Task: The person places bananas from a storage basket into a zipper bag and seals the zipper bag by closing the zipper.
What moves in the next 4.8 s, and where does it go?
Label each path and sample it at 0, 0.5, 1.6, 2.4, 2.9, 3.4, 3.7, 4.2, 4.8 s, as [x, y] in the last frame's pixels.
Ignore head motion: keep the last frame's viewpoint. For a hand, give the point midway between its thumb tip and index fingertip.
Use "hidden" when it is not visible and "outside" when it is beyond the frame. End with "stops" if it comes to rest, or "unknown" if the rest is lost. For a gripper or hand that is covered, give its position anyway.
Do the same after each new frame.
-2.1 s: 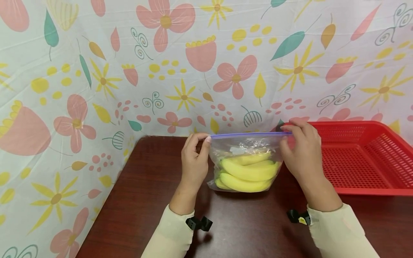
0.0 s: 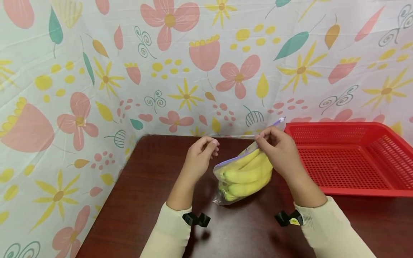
clear zipper bag of bananas: [246, 173] [247, 170] [246, 172] [236, 169] [228, 168] [229, 169] [234, 170] [238, 173] [237, 172]
left hand: [225, 144] [232, 153] [242, 161] [222, 158] [210, 153] [211, 154] [212, 155] [220, 160] [221, 167]
right hand: [265, 139] [265, 138] [270, 138] [268, 145] [261, 150] [259, 152] [265, 158] [268, 168] [265, 168]

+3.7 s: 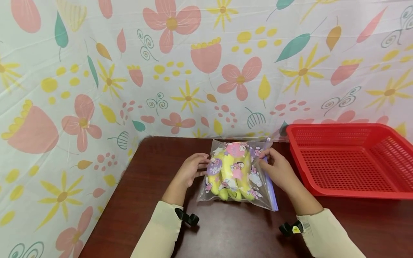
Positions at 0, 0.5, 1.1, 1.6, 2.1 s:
left hand: [214, 156] [222, 161] [223, 168] [215, 161] [214, 160]
right hand: [267, 159] [270, 170] [268, 170] [274, 165] [273, 164]

